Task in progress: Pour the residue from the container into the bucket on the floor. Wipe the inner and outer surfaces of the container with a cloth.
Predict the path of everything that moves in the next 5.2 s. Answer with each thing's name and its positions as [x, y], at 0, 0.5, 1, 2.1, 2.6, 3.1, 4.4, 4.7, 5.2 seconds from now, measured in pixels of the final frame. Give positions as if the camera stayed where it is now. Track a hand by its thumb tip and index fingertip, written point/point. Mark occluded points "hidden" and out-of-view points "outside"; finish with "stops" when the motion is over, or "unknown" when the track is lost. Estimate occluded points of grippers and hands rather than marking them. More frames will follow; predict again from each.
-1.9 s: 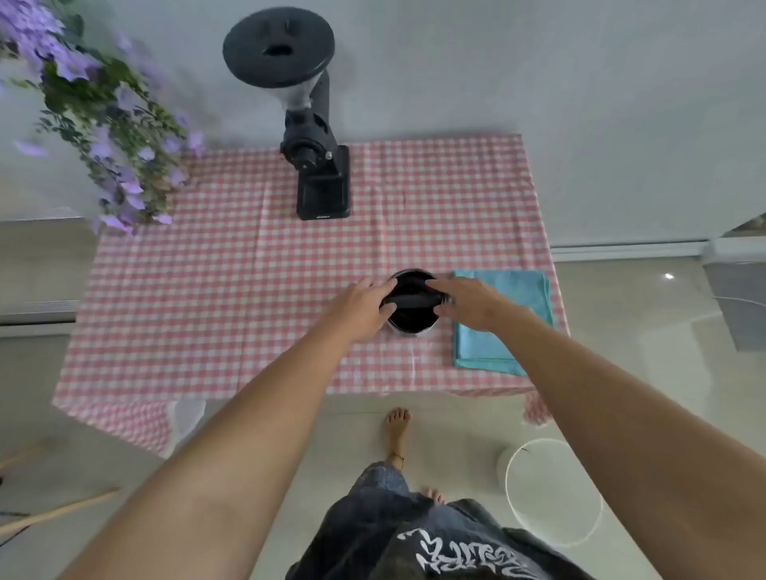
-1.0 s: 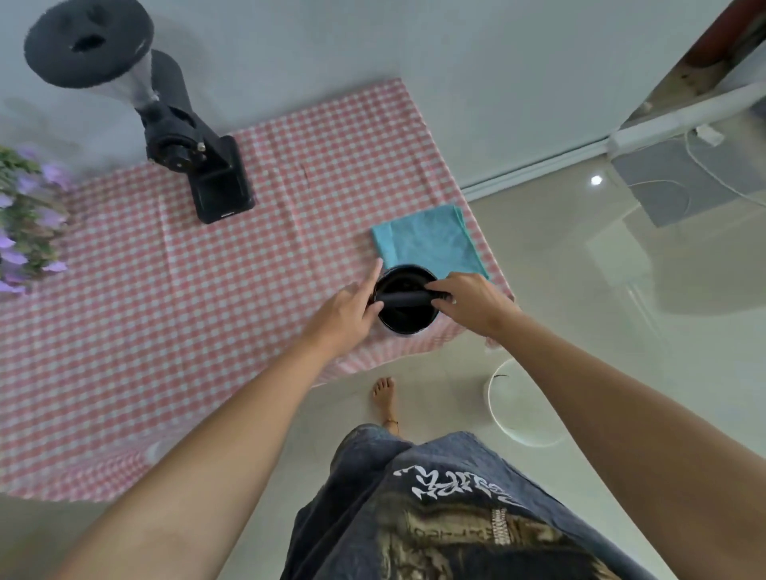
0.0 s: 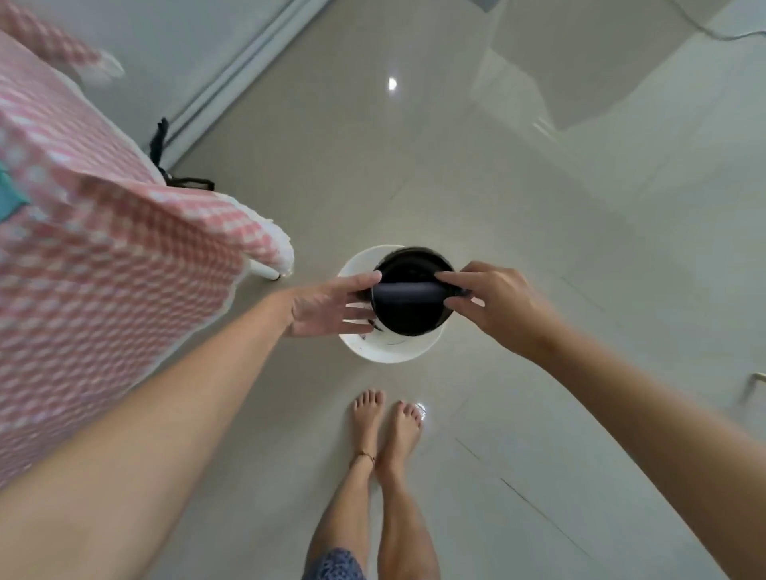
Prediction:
black container with crossbar: [413, 291] [397, 307] [386, 282] [404, 294] [401, 297] [407, 302] outside outside outside
teal cloth: [8, 191] [8, 191] [8, 191] [8, 191] [8, 191] [8, 191] [8, 191] [8, 191] outside
left hand: [385, 291]/[395, 295] [383, 311]/[385, 317] [384, 313]/[366, 269] [382, 316]/[394, 282] [400, 319]/[381, 282] [371, 277]/[390, 297] outside outside outside
right hand: [450, 297]/[436, 274] [422, 308]/[411, 295] [444, 325]/[442, 306] [435, 329]/[442, 303] [437, 324]/[446, 296] [461, 306]/[446, 277] outside outside/[4, 120] outside

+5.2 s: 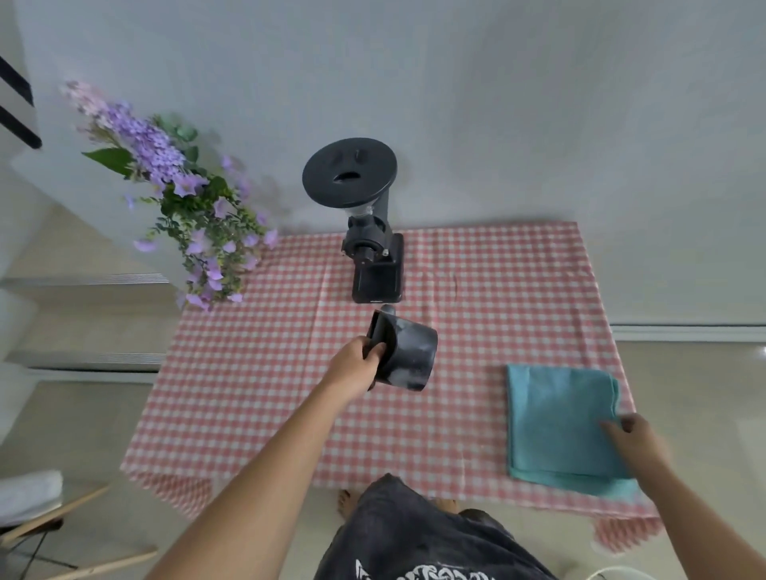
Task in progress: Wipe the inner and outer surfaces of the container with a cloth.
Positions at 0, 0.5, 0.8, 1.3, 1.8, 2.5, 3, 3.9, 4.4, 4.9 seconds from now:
black container with crossbar: [403, 350] [411, 341] [391, 336] [390, 334] [405, 329] [429, 336] [412, 316] [423, 330] [398, 334] [407, 341]
teal cloth: [566, 428] [448, 325] [421, 351] [418, 342] [437, 330] [477, 343] [451, 336] [477, 343] [443, 333] [456, 328]
left hand: [380, 341]/[378, 343] [394, 333]/[392, 344] [394, 334]/[395, 344] [391, 328]/[397, 355] [405, 314]/[421, 348] [420, 323]/[421, 338] [407, 309]/[408, 326] [403, 307]/[417, 308] [424, 320]/[422, 304] [425, 331]/[443, 299]
right hand: [604, 429]/[609, 433] [458, 322]/[442, 316] [407, 327]/[405, 309] [399, 339]/[397, 315] [428, 358]/[417, 323] [464, 317]/[454, 294] [437, 310]/[437, 280] [461, 299]/[439, 283] [437, 308]/[422, 283] [440, 287]/[420, 261]

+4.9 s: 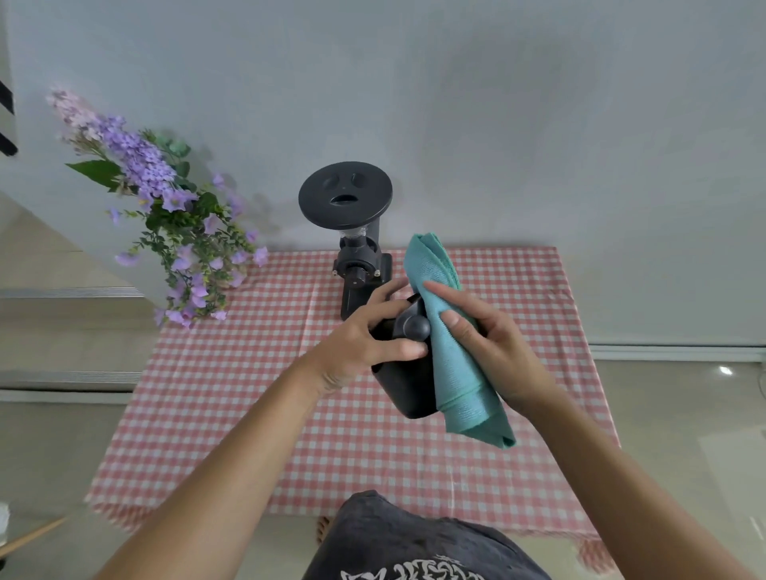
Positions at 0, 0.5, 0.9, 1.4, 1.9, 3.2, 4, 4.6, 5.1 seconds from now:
black container with crossbar: [407, 365] [409, 332] [410, 295] [401, 288] [393, 276] [404, 278] [405, 293] [411, 344] [388, 336]
teal cloth: [456, 353] [466, 373] [441, 342] [453, 351] [447, 371] [460, 329] [454, 350] [513, 355] [489, 405]
left hand: [426, 355]/[441, 323] [417, 304]/[412, 271] [403, 270]/[400, 258] [359, 261]/[371, 246] [380, 261]/[383, 258] [409, 269]/[407, 258] [413, 274]/[379, 231] [418, 389]/[414, 266] [398, 384]/[382, 283]
right hand: [441, 312]/[421, 286] [453, 324]/[448, 286] [432, 323]/[435, 273] [476, 295]/[453, 267] [458, 307]/[445, 273] [455, 300]/[468, 248] [474, 309]/[474, 266] [457, 314]/[424, 294] [437, 353]/[409, 343]

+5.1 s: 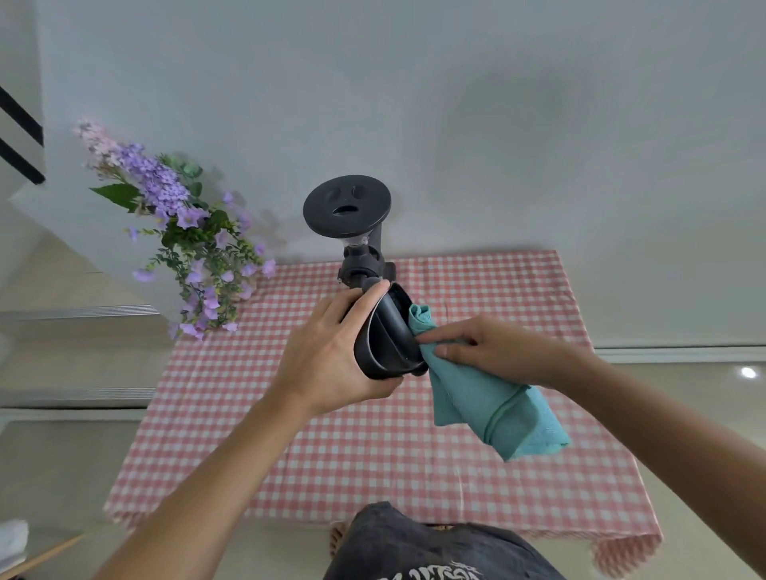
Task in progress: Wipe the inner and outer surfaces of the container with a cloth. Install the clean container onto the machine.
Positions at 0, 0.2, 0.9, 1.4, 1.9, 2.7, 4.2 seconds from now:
black container with crossbar: [389, 334] [406, 350] [403, 354] [412, 372] [385, 345] [394, 359] [363, 337]
teal cloth: [485, 392] [492, 368] [483, 345] [513, 427] [494, 433] [573, 453] [573, 453]
left hand: [400, 379]/[382, 283] [418, 395]/[405, 292] [409, 381]/[402, 289] [420, 415]/[411, 325] [411, 374]/[353, 305] [426, 390]/[360, 320] [348, 357]/[345, 320]
right hand: [437, 349]/[410, 340] [444, 330]/[414, 318] [436, 320]/[411, 310] [449, 386]/[431, 387] [457, 391]/[437, 384] [507, 397]/[518, 363] [386, 356]/[385, 318]

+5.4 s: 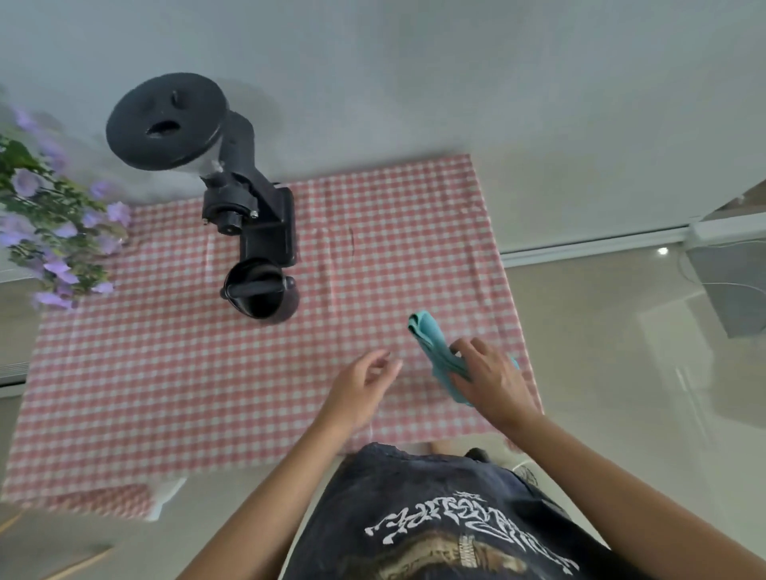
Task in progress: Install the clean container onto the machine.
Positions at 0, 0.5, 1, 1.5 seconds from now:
teal cloth: [443, 356] [459, 348] [458, 312] [461, 306]
left hand: [406, 362]/[396, 351] [457, 323]/[466, 310] [416, 277]/[414, 275] [409, 333]/[411, 335]
right hand: [451, 371]/[455, 354] [456, 355]/[462, 303] [523, 289]/[517, 280] [526, 322]/[511, 319]

